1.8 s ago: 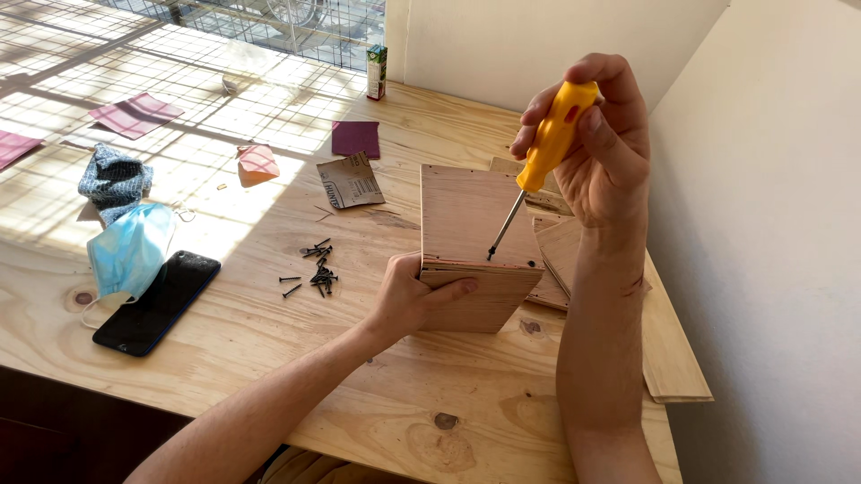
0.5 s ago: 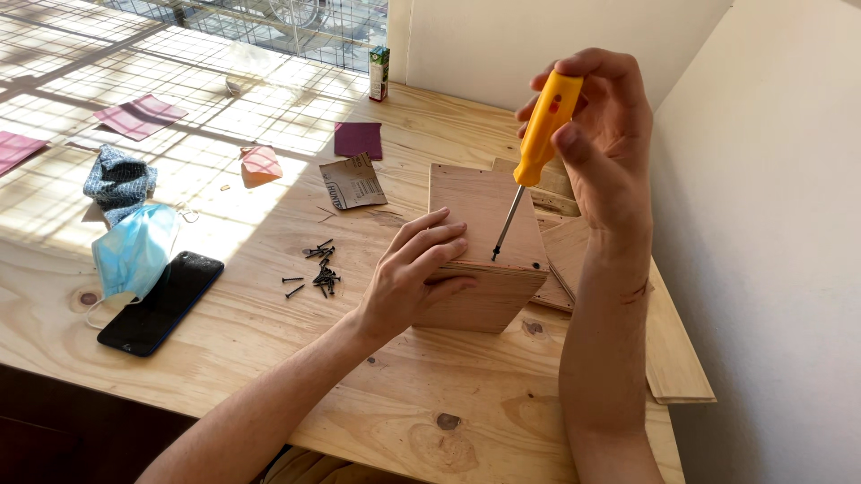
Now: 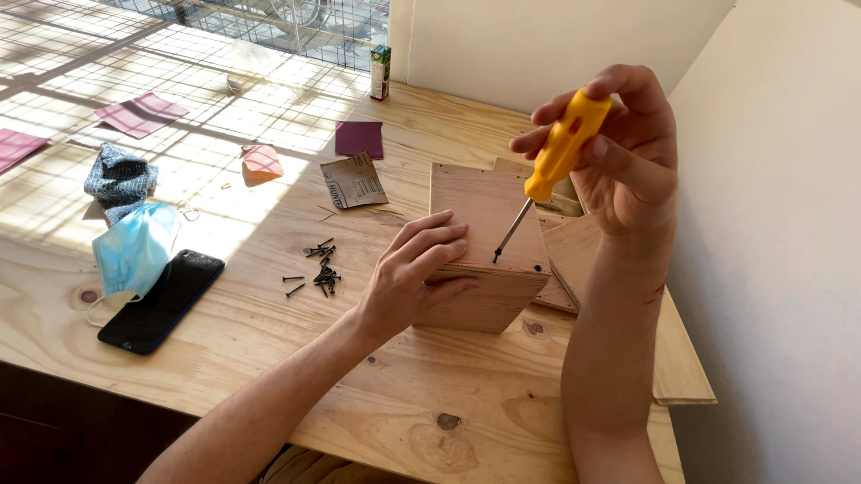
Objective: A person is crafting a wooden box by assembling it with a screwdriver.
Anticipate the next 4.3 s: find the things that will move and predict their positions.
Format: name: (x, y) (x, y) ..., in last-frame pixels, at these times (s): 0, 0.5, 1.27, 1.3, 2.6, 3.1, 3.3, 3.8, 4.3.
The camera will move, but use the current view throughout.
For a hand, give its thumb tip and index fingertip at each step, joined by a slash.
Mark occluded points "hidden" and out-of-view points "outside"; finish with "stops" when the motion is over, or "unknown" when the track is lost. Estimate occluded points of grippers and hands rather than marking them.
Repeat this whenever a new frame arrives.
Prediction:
yellow-handled screwdriver: (553, 164) (550, 153) (550, 155) (550, 155) (556, 142) (544, 134) (545, 135) (565, 121) (500, 251)
right hand: (584, 143)/(594, 96) (570, 122)/(588, 78) (575, 124)/(589, 78) (565, 128)/(590, 77) (594, 112)/(579, 51) (548, 110)/(570, 33) (568, 111)/(569, 48) (579, 105)/(615, 34) (495, 272)/(492, 246)

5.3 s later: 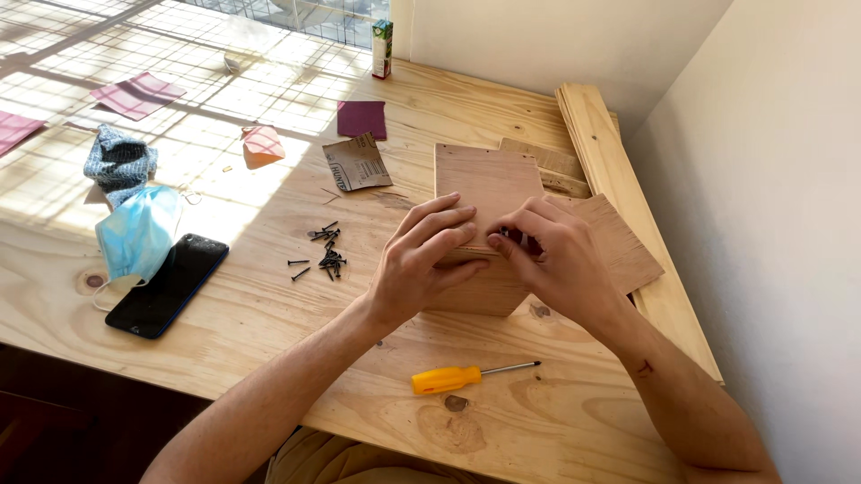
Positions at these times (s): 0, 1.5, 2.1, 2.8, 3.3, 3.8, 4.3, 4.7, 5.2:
yellow-handled screwdriver: (464, 376) (420, 387) (654, 218) (639, 154) (658, 178) (634, 166) (632, 158) (630, 164) (624, 161)
black screw: (503, 234) (365, 236) stops
right hand: (489, 241)/(491, 229) (425, 410)/(425, 376) (645, 237)/(660, 156) (684, 96)/(664, 93) (740, 98)/(728, 124) (689, 124)/(701, 106) (713, 105)/(686, 88) (674, 133)/(698, 101) (675, 140)/(689, 91)

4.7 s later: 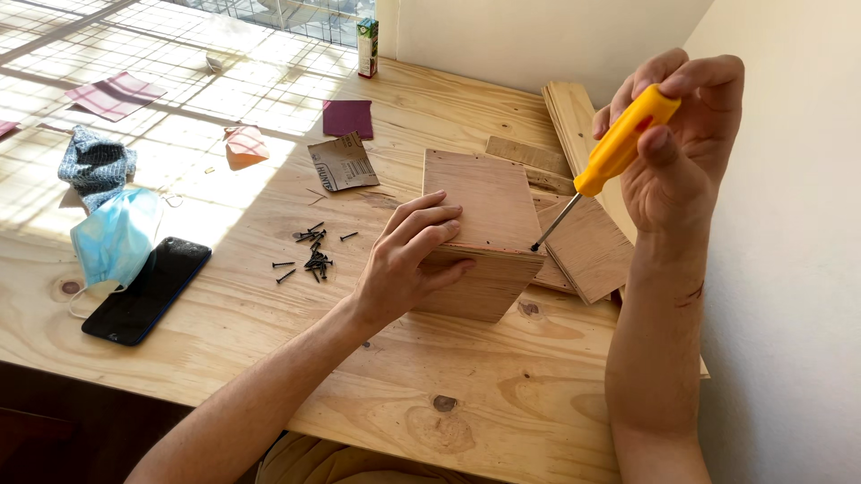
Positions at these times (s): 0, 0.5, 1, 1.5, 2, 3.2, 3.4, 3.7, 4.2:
right hand: (650, 128)/(673, 95) (650, 135)/(664, 86) (663, 142)/(676, 96) (650, 115)/(672, 86) (624, 127)/(666, 77) (664, 101)/(674, 73) (656, 111)/(691, 84) (657, 103)/(687, 74) (657, 124)/(698, 74)

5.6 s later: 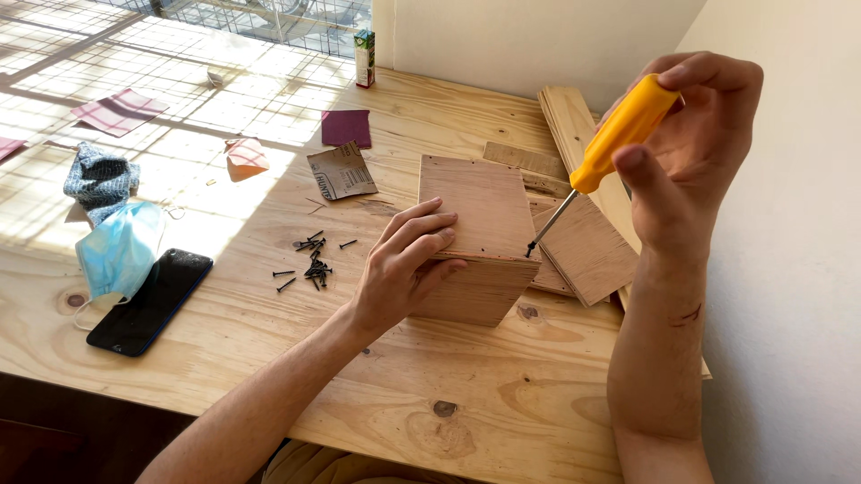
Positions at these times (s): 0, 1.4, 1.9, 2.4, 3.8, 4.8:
yellow-handled screwdriver: (607, 155) (602, 148) (599, 144) (601, 143) (463, 368) (463, 368)
right hand: (620, 145)/(674, 86) (626, 141)/(657, 70) (646, 130)/(650, 63) (606, 130)/(660, 63) (531, 240)/(528, 247) (415, 222)/(400, 205)

